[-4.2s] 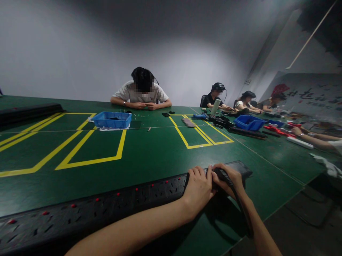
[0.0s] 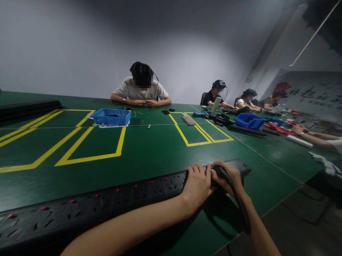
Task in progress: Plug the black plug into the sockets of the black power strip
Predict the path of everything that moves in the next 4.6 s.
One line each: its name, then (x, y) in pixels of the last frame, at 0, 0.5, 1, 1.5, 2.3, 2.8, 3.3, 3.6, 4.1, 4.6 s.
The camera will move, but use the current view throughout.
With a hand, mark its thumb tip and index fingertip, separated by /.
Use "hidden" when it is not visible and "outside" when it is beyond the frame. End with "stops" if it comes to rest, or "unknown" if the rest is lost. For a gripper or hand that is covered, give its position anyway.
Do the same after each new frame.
black plug with cord: (219, 171) (218, 171) (218, 171) (219, 170) (218, 171) (219, 171) (218, 171) (218, 171) (270, 170) (221, 167)
left hand: (215, 185)/(210, 162) (215, 185)/(210, 162) (215, 185)/(210, 162) (215, 185)/(210, 162) (215, 185)/(210, 161) (215, 185)/(210, 162) (215, 185)/(210, 162) (215, 185)/(210, 162) (216, 187)/(210, 162) (203, 190)/(198, 164)
right hand: (213, 170)/(212, 166) (213, 170)/(212, 166) (212, 170)/(212, 166) (212, 170)/(212, 166) (212, 170)/(212, 166) (212, 170)/(212, 166) (212, 170)/(212, 166) (212, 170)/(212, 166) (283, 165)/(262, 163) (213, 161)/(217, 161)

